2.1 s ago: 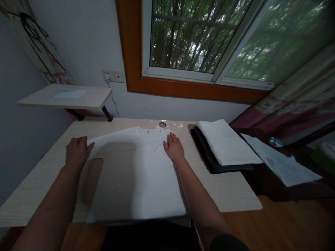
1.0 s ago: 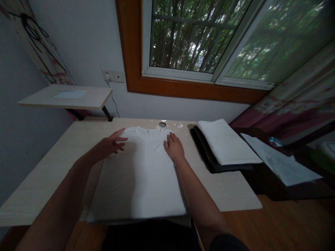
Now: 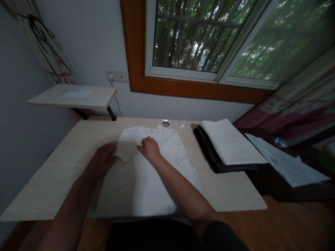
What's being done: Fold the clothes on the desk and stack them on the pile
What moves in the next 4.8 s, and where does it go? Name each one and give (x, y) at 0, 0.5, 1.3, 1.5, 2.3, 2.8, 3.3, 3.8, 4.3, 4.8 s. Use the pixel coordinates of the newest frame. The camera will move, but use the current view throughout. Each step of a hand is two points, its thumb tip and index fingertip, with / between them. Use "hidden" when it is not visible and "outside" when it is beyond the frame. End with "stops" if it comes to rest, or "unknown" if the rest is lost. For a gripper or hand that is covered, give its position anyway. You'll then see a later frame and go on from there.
white T-shirt: (147, 171) (148, 171) (148, 172) (148, 172) (148, 172) (148, 171) (149, 170) (151, 167) (153, 165) (153, 165)
left hand: (114, 157)/(116, 146) (114, 157)/(119, 149) (113, 159)/(120, 151) (113, 159)/(120, 151) (118, 155)/(122, 144) (138, 145)/(135, 136) (138, 143)/(135, 134) (138, 138)/(135, 130) (140, 134)/(137, 126) (139, 132)/(139, 124)
right hand: (138, 146)/(142, 144) (143, 146)/(143, 140) (126, 164)/(128, 160) (127, 163)/(128, 161) (162, 146)/(160, 140) (171, 146)/(173, 139) (169, 143)/(172, 136) (169, 138)/(172, 131) (170, 133)/(174, 127) (170, 132)/(174, 126)

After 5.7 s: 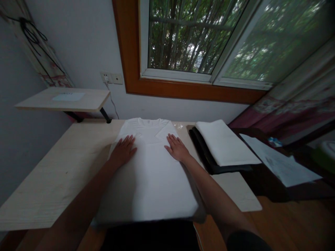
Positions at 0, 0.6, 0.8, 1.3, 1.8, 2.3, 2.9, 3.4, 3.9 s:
white T-shirt: (149, 166) (148, 164) (148, 164) (147, 165) (147, 169) (150, 172) (152, 174) stops
left hand: (135, 149)/(135, 140) (133, 141)/(133, 133) (126, 142)/(130, 136) (126, 150)/(129, 143) (126, 158)/(129, 149) (126, 167)/(130, 157) (127, 166)/(131, 156) (121, 165)/(126, 157) (121, 168)/(127, 161)
right hand: (166, 147)/(167, 137) (165, 139)/(166, 132) (167, 139)/(168, 133) unknown

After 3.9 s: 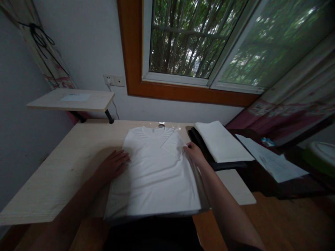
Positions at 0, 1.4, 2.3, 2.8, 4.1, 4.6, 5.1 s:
white T-shirt: (154, 172) (146, 177) (146, 177) (145, 177) stops
left hand: (124, 166)/(130, 159) (136, 160)/(135, 150) (132, 158)/(133, 149) (129, 154)/(128, 146) (137, 137)/(133, 129) (138, 133)/(136, 127) (137, 133)/(138, 129)
right hand: (185, 147)/(186, 148) (153, 151)/(149, 148) (139, 135)/(139, 134) (137, 130)/(137, 127) (155, 137)/(154, 132) (158, 133)/(157, 129) (149, 143)/(148, 138)

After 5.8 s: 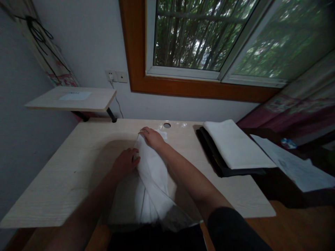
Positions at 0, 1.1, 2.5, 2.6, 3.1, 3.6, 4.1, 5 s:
white T-shirt: (148, 180) (147, 180) (148, 174) (149, 172) (152, 169) (152, 172) (153, 173) (161, 164)
left hand: (138, 158)/(138, 154) (130, 155)/(133, 151) (140, 150)/(143, 144) (141, 147)/(143, 142) (143, 139)/(146, 135) (140, 143)/(142, 138) (142, 144)/(144, 139) (150, 150)/(154, 145)
right hand: (145, 137)/(139, 134) (146, 133)/(144, 130) (160, 141)/(160, 135) (161, 138)/(160, 132) (162, 132)/(161, 127) (161, 145)/(157, 140) (165, 153)/(161, 146) (174, 146)/(173, 141)

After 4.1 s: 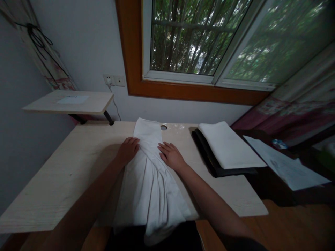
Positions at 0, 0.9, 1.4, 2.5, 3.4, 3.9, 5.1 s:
white T-shirt: (149, 174) (157, 165) (158, 166) (155, 168) (156, 170) (153, 171) (150, 156)
left hand: (139, 145)/(141, 141) (147, 152)/(151, 147) (145, 179)/(150, 169) (145, 189)/(143, 185) (140, 196)/(135, 192) (135, 206)/(138, 206) (140, 152)/(143, 145)
right hand: (161, 154)/(157, 148) (170, 147)/(169, 143) (190, 169)/(194, 172) (165, 212)/(167, 194) (186, 207)/(182, 208) (169, 193)/(169, 187) (160, 154)/(159, 145)

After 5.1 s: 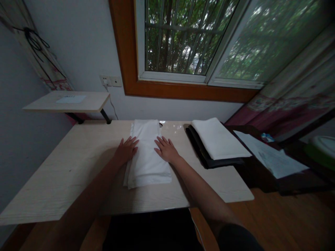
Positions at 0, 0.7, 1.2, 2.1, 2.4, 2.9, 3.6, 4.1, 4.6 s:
white T-shirt: (147, 152) (147, 153) (148, 153) (147, 155) (147, 155) (147, 157) (146, 161) stops
left hand: (136, 148)/(139, 142) (135, 172)/(137, 159) (136, 167)/(138, 160) (125, 179)/(130, 172) (130, 171)/(132, 170) (130, 178)/(129, 183) (131, 152)/(132, 152) (133, 140)/(132, 141) (132, 142)/(134, 137)
right hand: (156, 150)/(155, 141) (162, 159)/(157, 152) (145, 192)/(145, 175) (171, 186)/(166, 184) (168, 183)/(170, 187) (164, 187)/(165, 179) (158, 163)/(155, 155) (158, 170)/(154, 159) (161, 185)/(156, 165)

